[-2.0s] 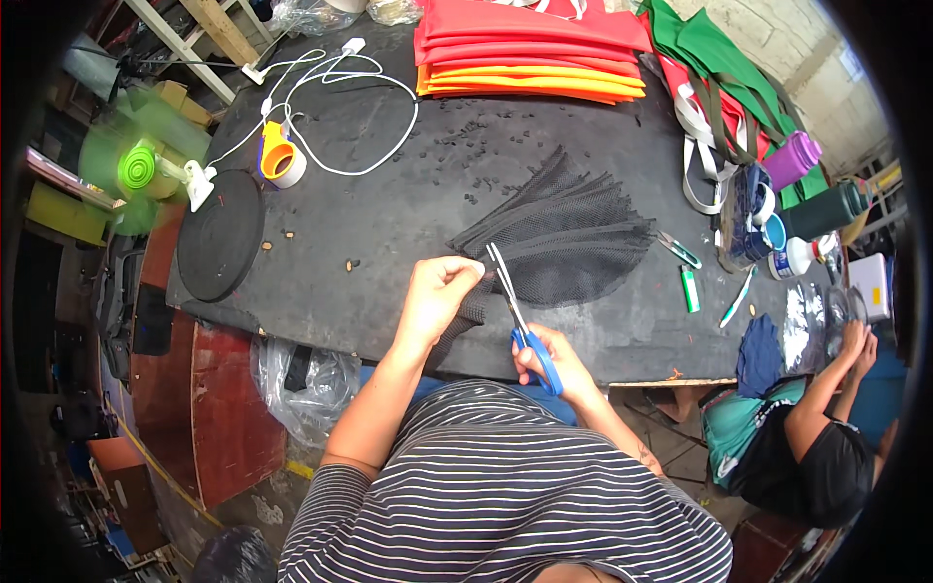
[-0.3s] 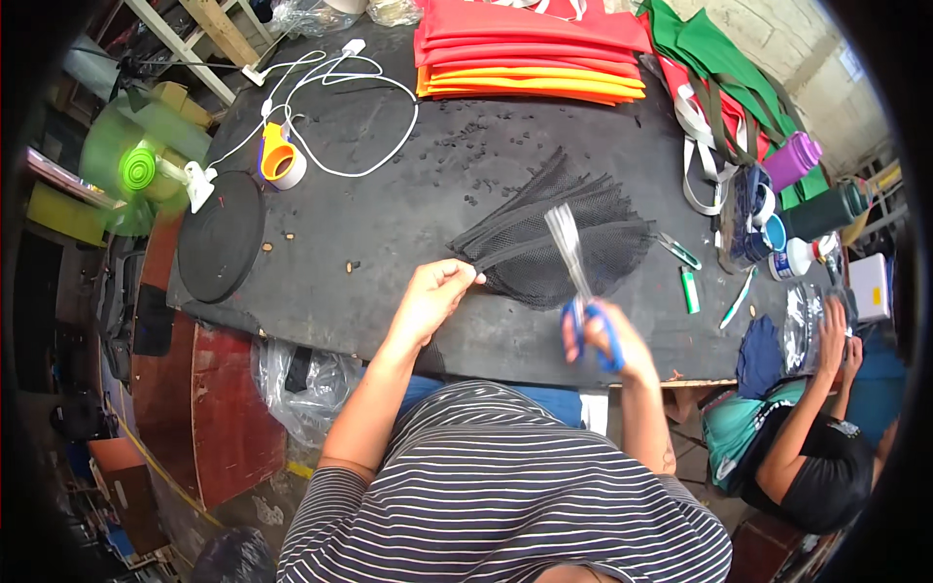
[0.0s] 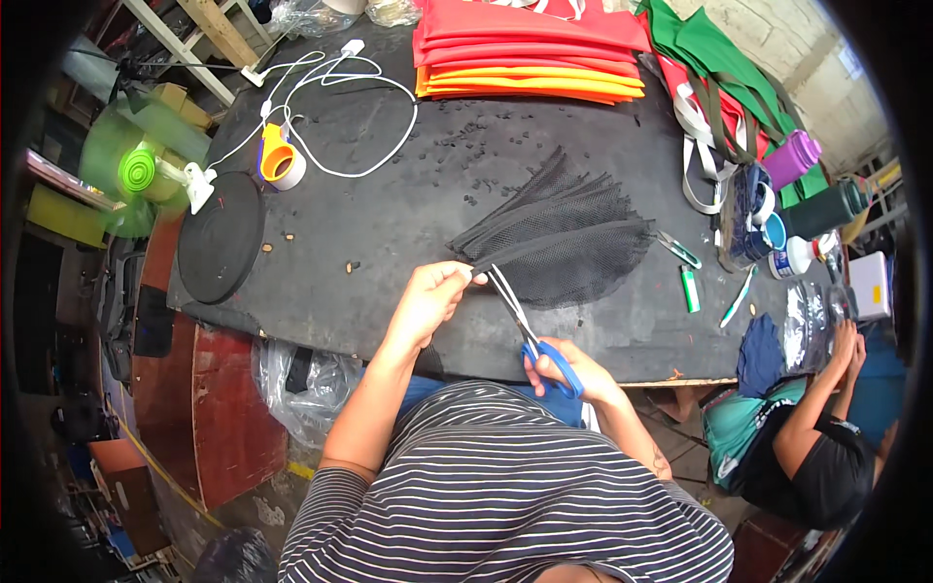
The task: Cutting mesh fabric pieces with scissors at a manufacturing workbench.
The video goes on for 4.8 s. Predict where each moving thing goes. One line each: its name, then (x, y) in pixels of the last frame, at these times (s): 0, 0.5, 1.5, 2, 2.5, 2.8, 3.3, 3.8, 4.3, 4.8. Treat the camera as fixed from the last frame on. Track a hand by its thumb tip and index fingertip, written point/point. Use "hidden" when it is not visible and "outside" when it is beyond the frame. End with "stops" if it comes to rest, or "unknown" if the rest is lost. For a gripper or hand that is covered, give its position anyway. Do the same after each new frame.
blue-handled scissors: (531, 340) (525, 333) (455, 289) (491, 230) (466, 268) (454, 322) (449, 321) (451, 321) (496, 279) (773, 231)
black mesh fabric strip: (445, 324) (448, 325) (420, 302) (442, 318) (421, 292) (384, 308) (392, 321) (394, 323) (458, 334) (592, 286)
left hand: (470, 271)/(484, 279) (468, 283)/(487, 283) (368, 234)/(385, 225) (442, 285)/(444, 288) (412, 266)/(411, 261) (372, 255)/(376, 255) (389, 266)/(392, 267) (393, 265)/(395, 271) (471, 292)/(472, 283) (481, 332)/(483, 336)
right hand: (535, 363)/(528, 367) (523, 347)/(526, 357) (425, 343)/(442, 315) (445, 272)/(465, 248) (437, 313)/(449, 288) (444, 357)/(449, 346) (441, 346)/(454, 344) (440, 342)/(458, 344) (453, 321)/(470, 288) (735, 216)/(745, 205)

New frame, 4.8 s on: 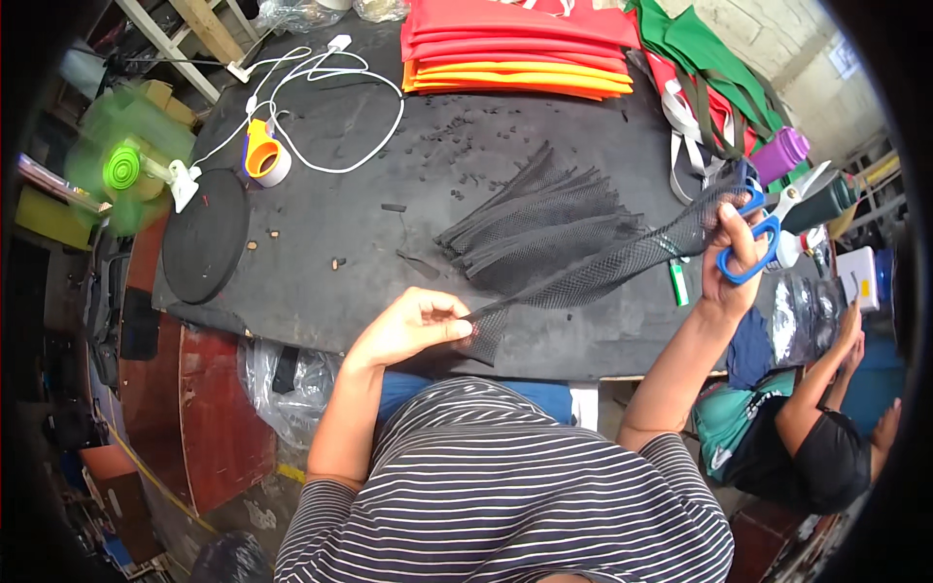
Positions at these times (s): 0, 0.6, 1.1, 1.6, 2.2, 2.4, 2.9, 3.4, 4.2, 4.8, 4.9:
blue-handled scissors: (764, 224) (544, 327) (514, 336) (506, 322) (503, 322) (506, 325) (500, 328) (524, 308) (749, 230) (571, 298) (539, 325)
black mesh fabric strip: (583, 280) (428, 327) (433, 320) (432, 321) (431, 321) (431, 321) (436, 323) (444, 327) (606, 279) (427, 326) (427, 327)
left hand: (471, 329)/(473, 333) (448, 264)/(453, 267) (446, 263)/(457, 273) (446, 263)/(458, 276) (445, 266)/(457, 275) (444, 266)/(455, 277) (443, 269)/(453, 271) (462, 270)/(468, 267) (516, 349)/(512, 332) (454, 265)/(459, 267) (451, 261)/(459, 270)
right hand: (726, 210)/(735, 199) (543, 355)/(543, 356) (513, 356)/(520, 367) (501, 338)/(505, 349) (500, 337)/(498, 351) (497, 339)/(502, 353) (490, 352)/(496, 350) (500, 338)/(511, 325) (708, 229)/(715, 206) (569, 324)/(560, 325) (545, 349)/(538, 354)

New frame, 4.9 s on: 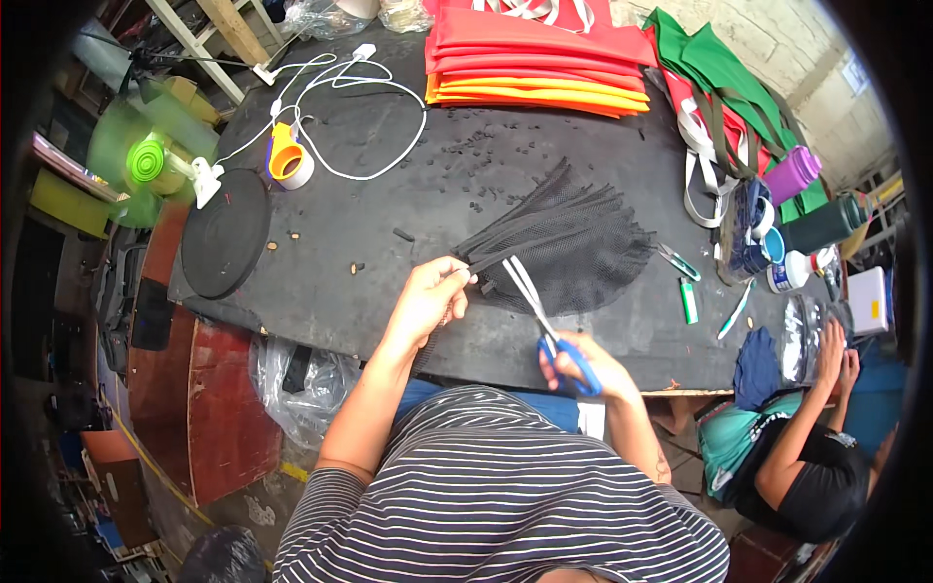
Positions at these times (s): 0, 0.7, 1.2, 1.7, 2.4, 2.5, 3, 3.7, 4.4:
blue-handled scissors: (550, 335) (523, 333) (545, 314) (551, 288) (548, 300) (543, 308) (510, 327) (521, 326) (749, 244)
black mesh fabric strip: (440, 332) (441, 332) (451, 327) (482, 323) (483, 335) (491, 323) (459, 313) (461, 314) (595, 292)
left hand: (467, 269)/(475, 279) (466, 276)/(476, 289) (461, 267)/(478, 286) (490, 285)/(492, 283) (496, 293)/(498, 302) (493, 290)/(489, 292) (468, 269)/(471, 266) (475, 271)/(476, 271) (494, 340)/(495, 342)
right hand: (554, 359)/(547, 364) (514, 349)/(525, 357) (519, 335)/(525, 333) (509, 321)/(525, 301) (510, 337)/(525, 315) (506, 339)/(521, 320) (494, 360)/(502, 346) (502, 353)/(518, 350) (710, 242)/(723, 228)

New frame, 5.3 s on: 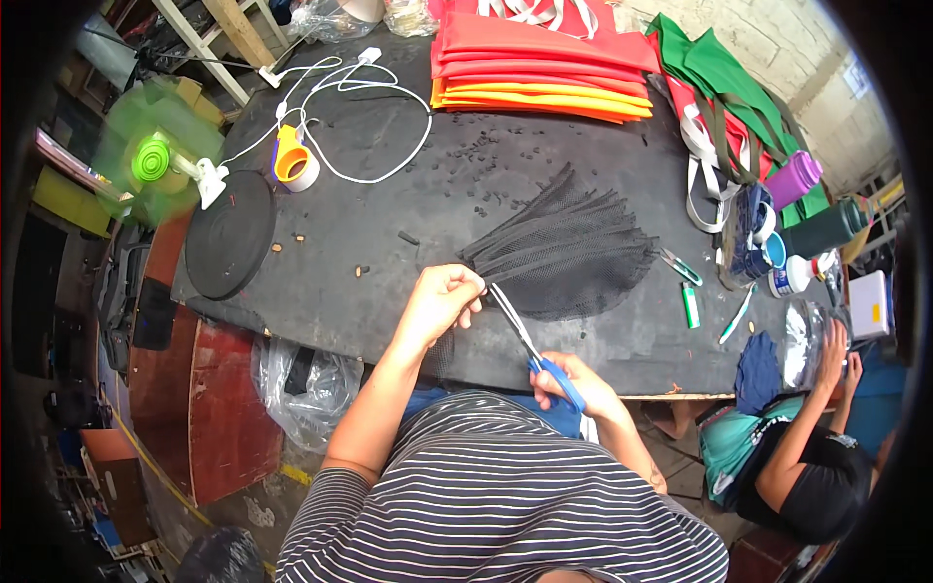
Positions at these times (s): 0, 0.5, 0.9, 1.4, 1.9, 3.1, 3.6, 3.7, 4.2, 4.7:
blue-handled scissors: (536, 356) (531, 344) (542, 337) (530, 330) (529, 329) (755, 246) (533, 355) (528, 357) (522, 341) (518, 343)
black mesh fabric strip: (445, 344) (447, 347) (455, 335) (460, 325) (463, 329) (569, 307) (451, 332) stops
left hand: (481, 284)/(483, 293) (483, 286)/(486, 296) (482, 281)/(479, 283) (476, 275)/(479, 276) (483, 281)/(487, 277) (478, 321)/(479, 327) (471, 279)/(476, 287) (471, 280)/(478, 289) unknown
right hand: (534, 376)/(533, 382) (521, 362)/(532, 368) (526, 361)/(538, 356) (511, 364)/(549, 346) (510, 365)/(545, 345) (722, 239)/(733, 227) (536, 383)/(529, 380) (526, 382)/(521, 384) (514, 359)/(523, 368) (508, 371)/(516, 368)

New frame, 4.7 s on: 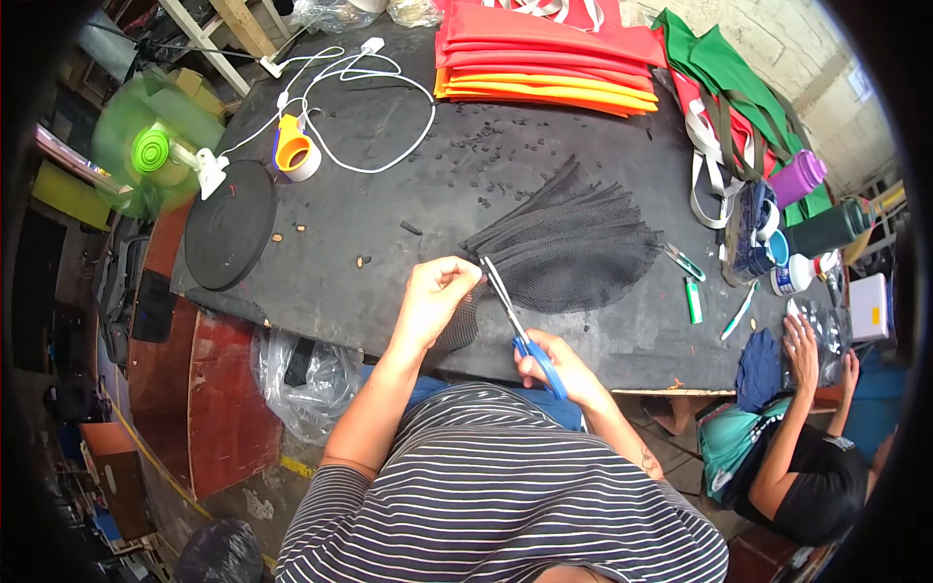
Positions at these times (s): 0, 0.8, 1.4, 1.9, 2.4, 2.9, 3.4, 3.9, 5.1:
blue-handled scissors: (522, 335) (557, 304) (753, 245) (579, 306) (537, 335) (537, 333) (558, 263) (558, 281) (548, 287)
black mesh fabric strip: (458, 324) (494, 335) (594, 294) (441, 331) (442, 336) (441, 337) (497, 288) (487, 293) (483, 321)
left hand: (478, 272)/(483, 280) (522, 298)/(524, 289) (485, 328)/(492, 326) (482, 276)/(486, 278) (484, 280)/(492, 281) (487, 280)/(490, 280) (491, 255)/(481, 241) (485, 255)/(487, 248) (491, 264)/(492, 265)
right hand: (511, 363)/(519, 361) (510, 331)/(532, 316) (715, 244)/(721, 225) (568, 336)/(572, 331) (531, 357)/(534, 359) (519, 354)/(536, 358) (514, 293)/(531, 276) (525, 307)/(535, 294) (506, 314)/(524, 302)

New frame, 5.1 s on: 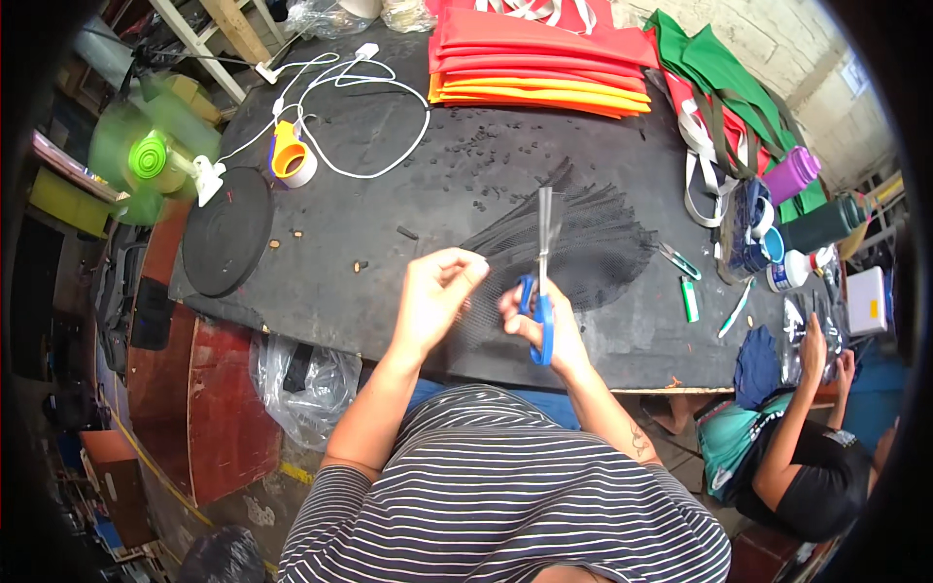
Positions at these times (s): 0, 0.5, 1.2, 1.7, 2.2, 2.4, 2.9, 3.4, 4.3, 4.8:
blue-handled scissors: (542, 289) (748, 235) (537, 352) (528, 338) (522, 338) (518, 338) (532, 318) (730, 232) (526, 342) (518, 336)
black mesh fabric strip: (478, 324) (607, 292) (456, 335) (456, 337) (454, 335) (454, 335) (463, 335) (589, 278) (445, 327) (452, 327)
left hand: (485, 267)/(486, 268) (493, 338)/(489, 336) (479, 280)/(482, 286) (479, 281)/(483, 290) (471, 277)/(475, 285) (471, 277)/(475, 284) (484, 284)/(486, 287) (492, 325)/(488, 328) (468, 273)/(473, 275) (470, 274)/(477, 274)
right hand: (501, 316)/(519, 304) (710, 230)/(720, 220) (538, 375)/(537, 379) (521, 356)/(531, 365) (512, 363)/(524, 363) (506, 367)/(519, 364) (508, 346)/(526, 338) (687, 233)/(700, 219) (517, 364)/(527, 369) (511, 356)/(520, 361)

